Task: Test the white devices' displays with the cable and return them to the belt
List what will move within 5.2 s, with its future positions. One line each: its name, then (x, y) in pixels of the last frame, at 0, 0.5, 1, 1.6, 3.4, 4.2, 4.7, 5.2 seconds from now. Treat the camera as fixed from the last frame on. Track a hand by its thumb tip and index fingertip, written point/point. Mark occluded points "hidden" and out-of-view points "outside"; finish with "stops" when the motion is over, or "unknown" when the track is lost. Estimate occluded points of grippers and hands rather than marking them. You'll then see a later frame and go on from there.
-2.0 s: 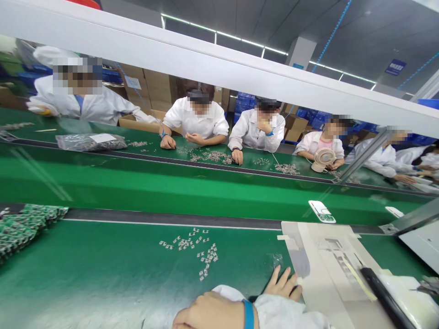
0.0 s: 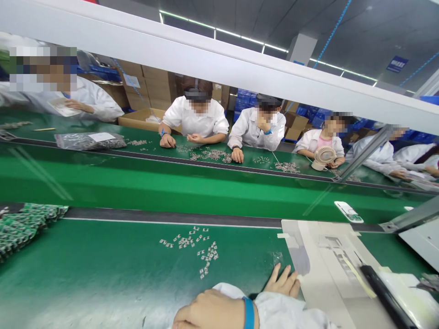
white charging cable: hidden hidden hidden hidden (266, 294) (262, 271) stops
left hand: (296, 287)/(297, 283) (295, 287)/(297, 283) (296, 288)/(296, 282) (296, 289)/(297, 282) (279, 296)/(287, 288) (144, 263)/(131, 242) (168, 272)/(171, 254) (229, 263)/(234, 250)
right hand: outside outside outside outside (238, 273)/(236, 277) (250, 242)/(248, 247) (249, 244)/(248, 248) (251, 241)/(249, 244)

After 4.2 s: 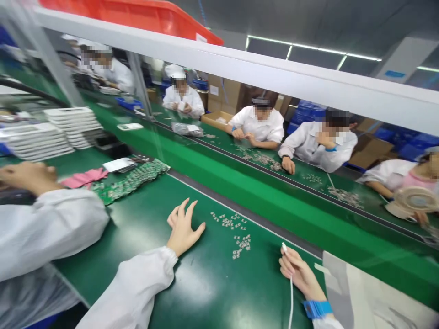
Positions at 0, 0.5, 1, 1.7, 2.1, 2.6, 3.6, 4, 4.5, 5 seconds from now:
white charging cable: (292, 285) (290, 286) (290, 286) (289, 288) (288, 291) (288, 294) (288, 298) stops
left hand: (202, 222)/(199, 203) (214, 237)/(218, 225) (262, 258)/(270, 248) (290, 322)/(302, 293) (280, 315)/(301, 291) stops
right hand: (285, 251)/(281, 255) (283, 252)/(281, 255) (286, 250)/(283, 253) (286, 247)/(283, 251) (286, 246)/(282, 249) stops

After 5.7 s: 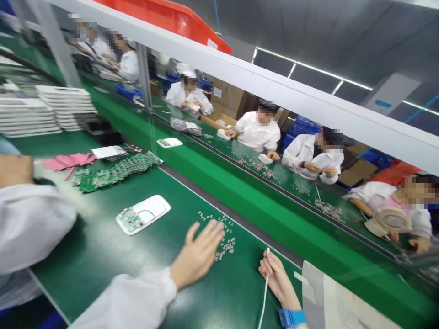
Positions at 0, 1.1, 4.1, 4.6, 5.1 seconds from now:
white charging cable: (265, 288) (288, 327) outside outside outside
white device with display: (143, 214) hidden hidden hidden (289, 241)
right hand: (268, 253)/(265, 257) (293, 253)/(289, 261) (298, 291)/(298, 314) (300, 292)/(297, 310) (295, 289)/(293, 298)

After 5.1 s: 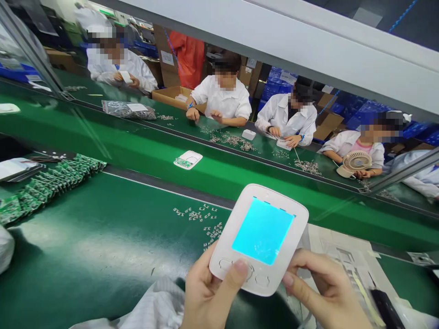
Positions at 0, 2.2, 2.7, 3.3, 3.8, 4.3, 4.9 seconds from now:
white charging cable: (303, 323) hidden hidden (299, 242) (286, 245) stops
white device with display: (260, 239) (302, 231) stops
white device with display: (188, 160) (222, 168) (228, 166) (267, 212) stops
left hand: (249, 257)/(246, 242) (226, 175)/(223, 171) (235, 172)/(231, 168) (256, 210)/(264, 205) (258, 214)/(267, 206) (260, 213)/(267, 205) (263, 214)/(267, 205)

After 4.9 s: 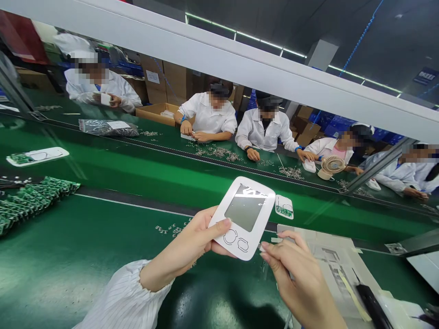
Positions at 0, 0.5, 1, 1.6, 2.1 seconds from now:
white charging cable: (263, 249) (268, 251) (269, 255) (275, 263) (275, 270)
white device with display: (242, 218) (246, 220) (246, 222) (253, 230) (254, 236)
left hand: (237, 220)/(244, 211) (242, 228)/(243, 215) (239, 228)/(243, 217) (242, 243)/(247, 224) (238, 252)/(242, 234)
right hand: (270, 250)/(262, 259) (278, 250)/(265, 255) (275, 257)/(267, 255) (279, 258)/(272, 268) (280, 268)/(271, 274)

